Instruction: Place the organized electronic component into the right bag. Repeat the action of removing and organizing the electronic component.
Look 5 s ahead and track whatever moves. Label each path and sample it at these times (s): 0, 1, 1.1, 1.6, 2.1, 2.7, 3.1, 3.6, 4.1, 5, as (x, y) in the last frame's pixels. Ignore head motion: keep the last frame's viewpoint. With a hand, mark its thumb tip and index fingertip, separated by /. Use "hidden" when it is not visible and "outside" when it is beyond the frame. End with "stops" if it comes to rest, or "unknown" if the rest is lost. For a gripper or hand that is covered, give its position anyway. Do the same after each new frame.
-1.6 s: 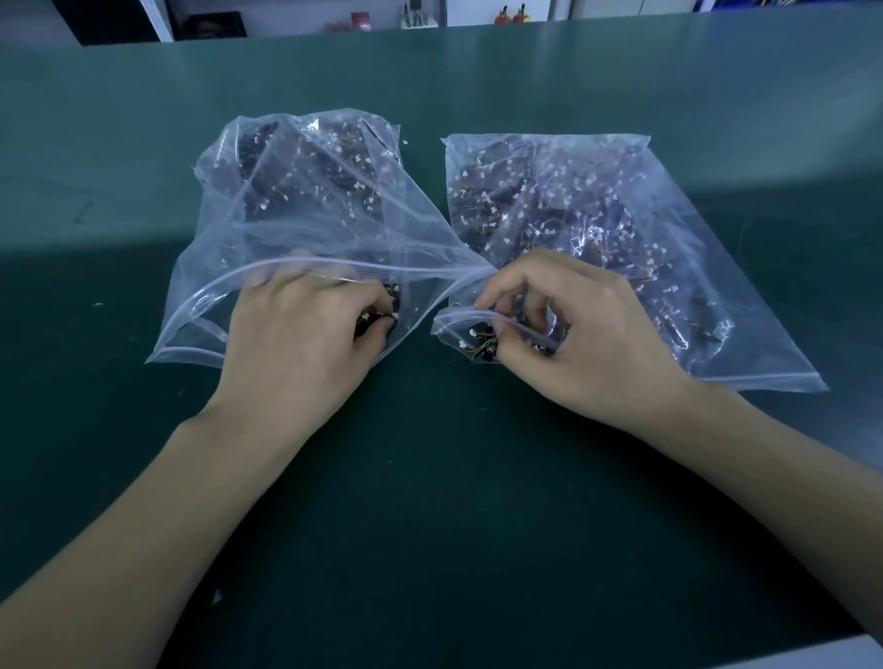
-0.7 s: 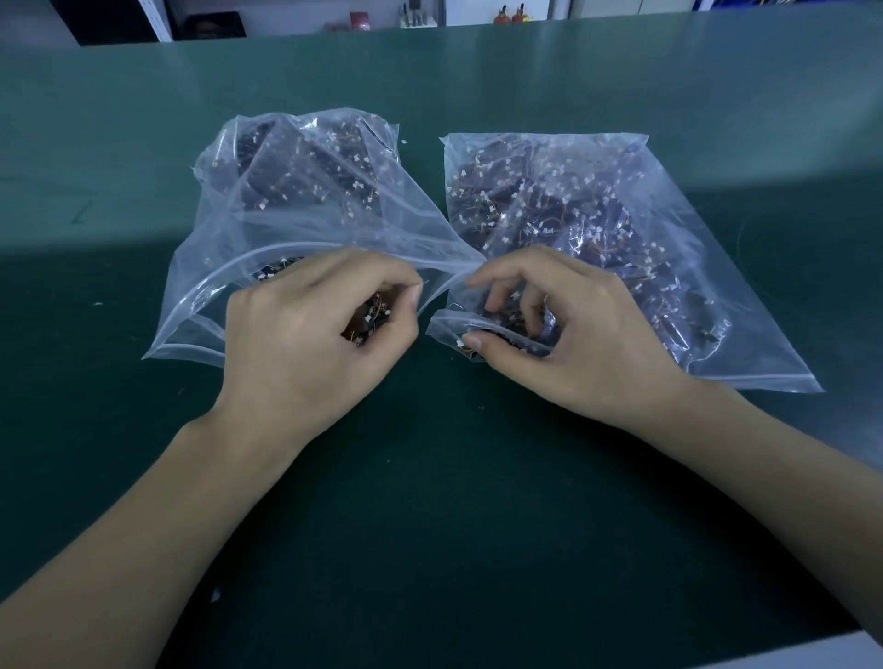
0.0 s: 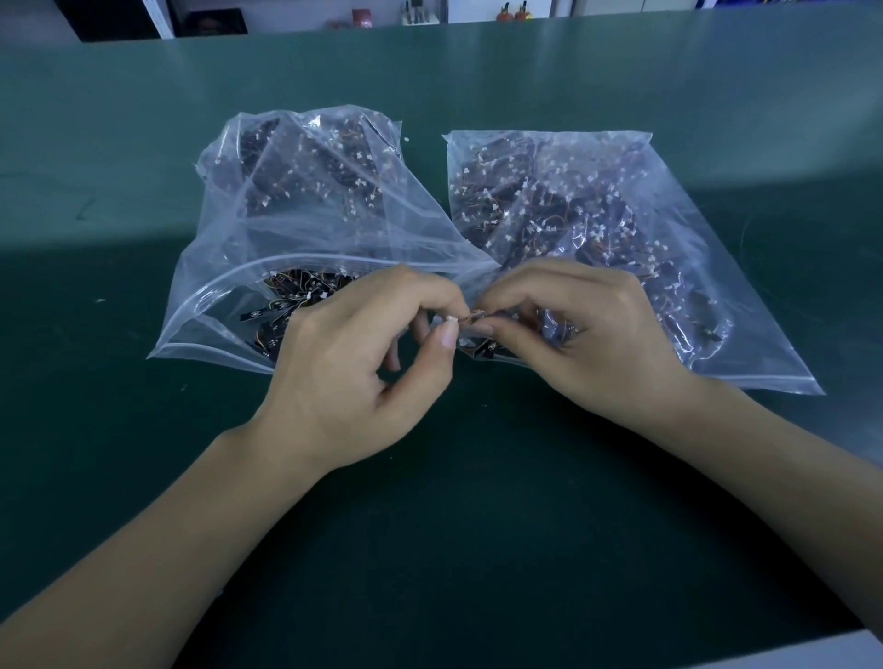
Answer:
small black wired component with white connector: (466, 320) (468, 305) (469, 307) (470, 305) (468, 310) (466, 309) (449, 326) (479, 337) (488, 339) hidden
left hand: (437, 315)/(450, 307) (440, 293)/(437, 301) (442, 294)/(436, 305) (442, 296)/(436, 305) (444, 299)/(435, 312) (442, 298)/(439, 309) (416, 311)/(419, 322) (445, 339)/(448, 341) (491, 356)/(495, 334) (382, 306)/(389, 305)
right hand: (486, 318)/(487, 317) (488, 305)/(501, 304) (488, 306)/(501, 307) (487, 306)/(500, 305) (487, 307)/(500, 308) (483, 313)/(495, 306) (516, 336)/(481, 307) (512, 314)/(493, 304) stops

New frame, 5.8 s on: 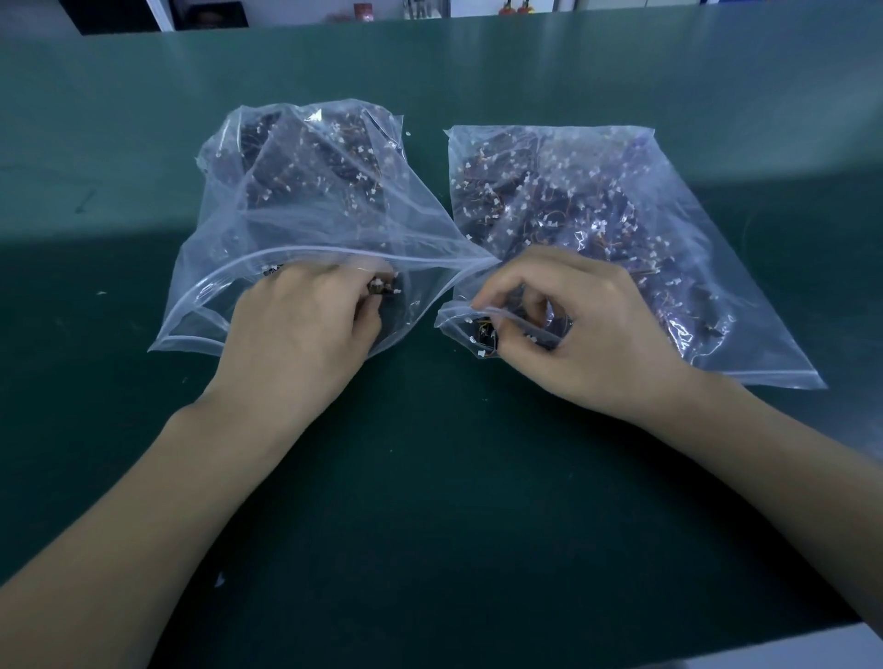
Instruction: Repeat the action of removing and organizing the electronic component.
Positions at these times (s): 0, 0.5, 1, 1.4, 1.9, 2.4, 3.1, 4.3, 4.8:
small black wired component with white connector: (382, 287) (444, 286) (470, 296) (476, 294) (471, 297) (486, 312) hidden hidden hidden
left hand: (363, 298)/(375, 282) (417, 290)/(424, 259) (447, 305)/(444, 280) (444, 303)/(447, 295) (445, 294)/(450, 262) (450, 302)/(454, 281) (464, 326)/(467, 338) (382, 307)/(385, 280) (389, 291)/(390, 284)
right hand: (505, 321)/(483, 308) (483, 304)/(485, 265) (493, 294)/(494, 296) (491, 293)/(497, 298) (487, 305)/(496, 290) (520, 296)/(501, 271) (508, 298)/(492, 284) (507, 315)/(481, 293) (503, 321)/(480, 295)

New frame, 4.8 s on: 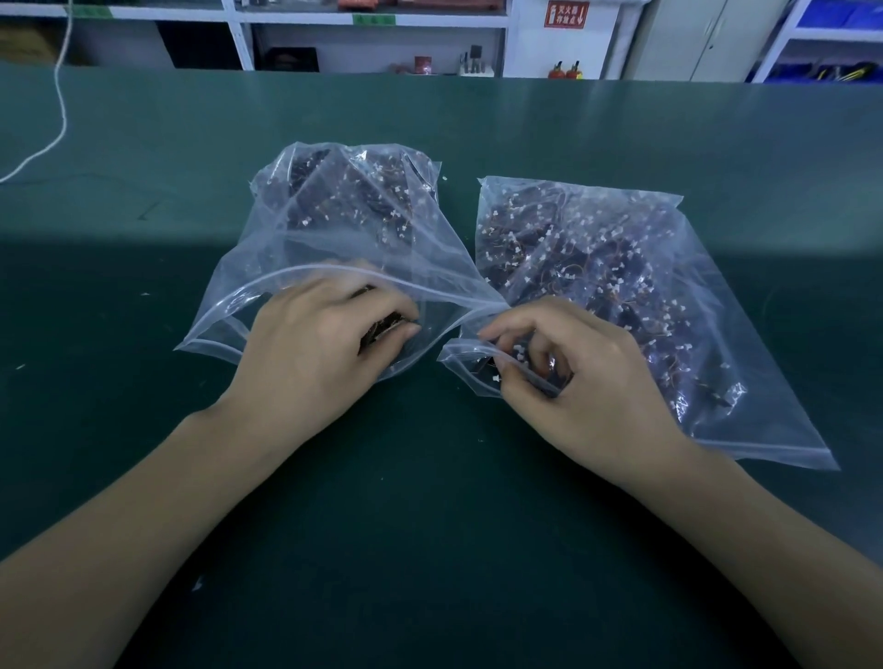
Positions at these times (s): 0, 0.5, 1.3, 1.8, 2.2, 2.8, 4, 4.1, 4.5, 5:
small black wired component with white connector: hidden (458, 319) (479, 338) (479, 340) (479, 341) (469, 344) hidden hidden hidden hidden
left hand: (403, 323)/(404, 316) (429, 308)/(419, 311) (448, 338)/(443, 338) (449, 343)/(443, 346) (451, 342)/(445, 346) (424, 342)/(427, 347) (422, 336)/(391, 370) (399, 322)/(372, 354) (405, 337)/(394, 315) (376, 297)/(372, 313)
right hand: (508, 365)/(487, 338) (485, 358)/(482, 310) (497, 345)/(500, 335) (498, 347)/(506, 348) (495, 348)/(503, 349) (516, 374)/(498, 329) (506, 355)/(493, 328) (507, 356)/(492, 329) (507, 356)/(491, 327) (489, 366)/(487, 326)

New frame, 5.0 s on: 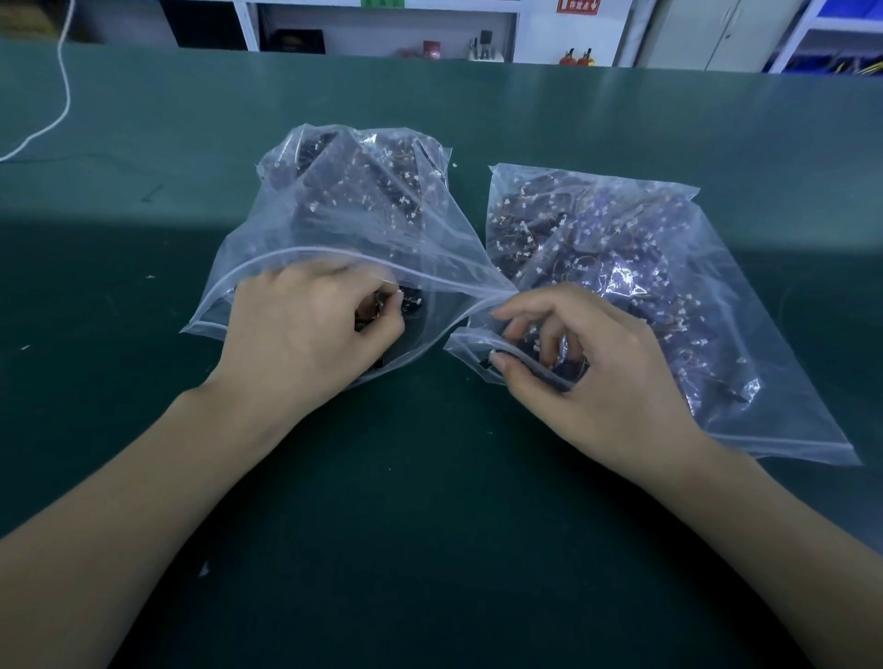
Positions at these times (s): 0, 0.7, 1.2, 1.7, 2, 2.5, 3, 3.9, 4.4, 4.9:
small black wired component with white connector: hidden (453, 324) (490, 324) (492, 317) (488, 328) (490, 330) (490, 330) (485, 345) (511, 364) hidden
left hand: (386, 285)/(382, 301) (434, 323)/(434, 327) (446, 306)/(452, 309) (467, 329)/(459, 317) (464, 326)/(459, 321) (462, 327)/(456, 329) (463, 326)/(456, 330) (453, 318)/(458, 324) (478, 344)/(485, 349) (478, 361)/(477, 366)
right hand: (501, 357)/(500, 316) (489, 371)/(493, 318) (508, 341)/(512, 330) (524, 326)/(521, 324) (517, 335)/(515, 328) (511, 334)/(514, 336) (513, 334)/(515, 338) (528, 341)/(512, 304) (530, 335)/(516, 303) (524, 342)/(508, 309)

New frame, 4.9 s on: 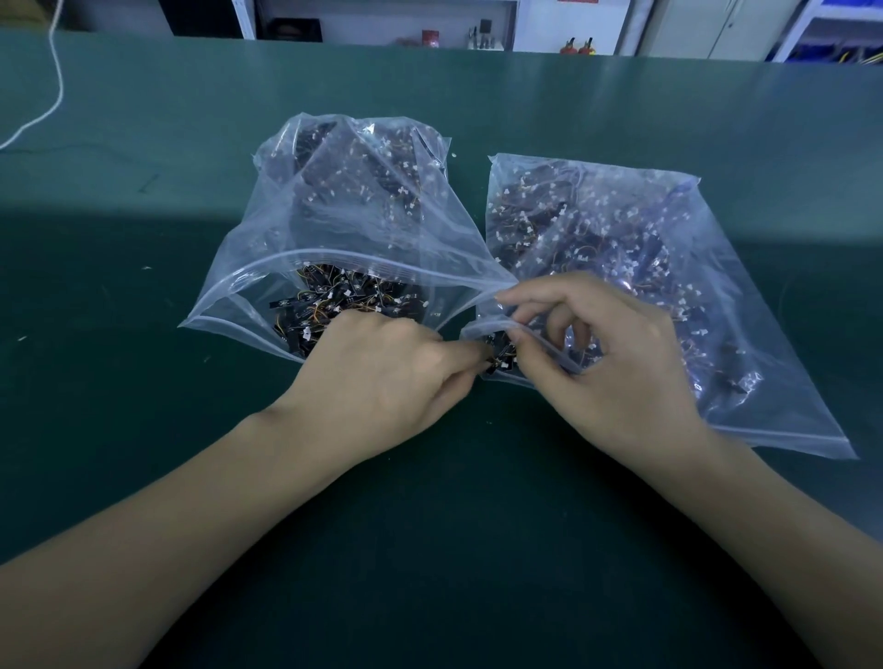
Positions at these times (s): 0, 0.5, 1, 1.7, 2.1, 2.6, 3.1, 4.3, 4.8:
small black wired component with white connector: hidden hidden hidden (474, 321) (481, 323) (503, 295) (486, 311) (482, 335) (489, 305)
small black wired component with white connector: hidden hidden hidden (468, 301) (466, 298) (459, 323) (448, 397) stops
left hand: (477, 351)/(476, 356) (413, 299)/(394, 319) (406, 314)/(415, 303) (443, 289)/(449, 288) (454, 303)/(460, 270) (471, 330)/(475, 279) (464, 311)/(431, 318) (456, 327)/(446, 349) (450, 301)/(468, 289)
right hand: (523, 332)/(508, 298) (518, 336)/(498, 305) (517, 337)/(499, 304) (503, 327)/(498, 292) (509, 324)/(509, 335) (541, 295)/(525, 292) (529, 305)/(523, 312) (504, 326)/(507, 339) (504, 330)/(502, 305)

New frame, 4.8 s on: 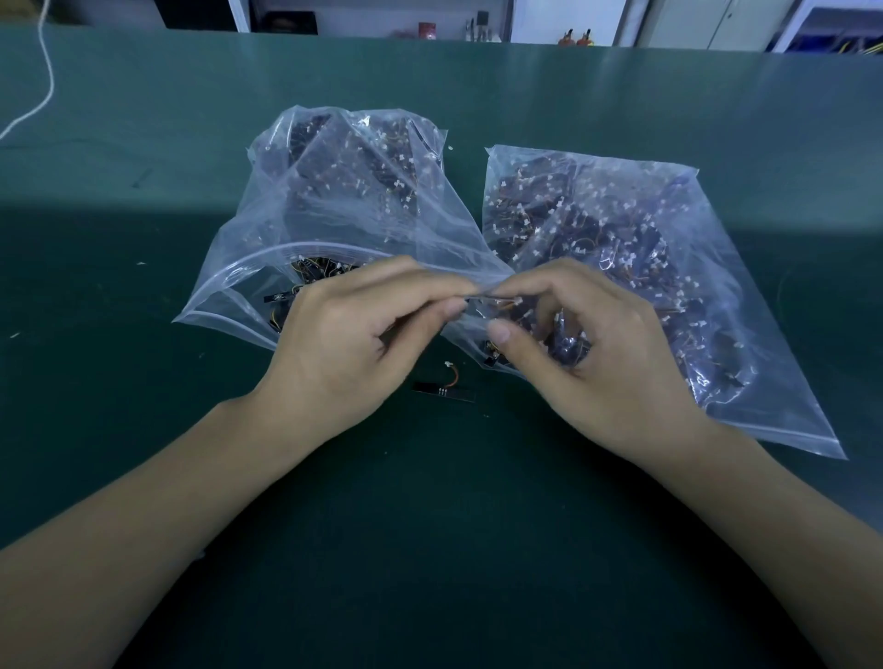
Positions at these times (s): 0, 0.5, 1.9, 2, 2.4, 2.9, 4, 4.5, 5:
small black wired component with white connector: (486, 297) (501, 322) hidden hidden hidden hidden hidden hidden hidden
small black wired component with white connector: (441, 389) (441, 389) (442, 387) (449, 391) (470, 339) (486, 316) (490, 318) (481, 295) (498, 333)
left hand: (446, 293)/(464, 281) (451, 305)/(463, 300) (466, 400)/(461, 398) (462, 402)/(456, 402) (459, 330)/(452, 336) (472, 314)/(465, 313) (466, 307)/(453, 313) (432, 276)/(443, 274) (459, 311)/(464, 313)
right hand: (500, 322)/(498, 298) (534, 321)/(520, 281) (531, 323)/(510, 292) (530, 324)/(510, 291) (520, 323)/(504, 306) (500, 326)/(503, 328) (502, 321)/(514, 320) (492, 339)/(502, 293) (526, 325)/(511, 291)

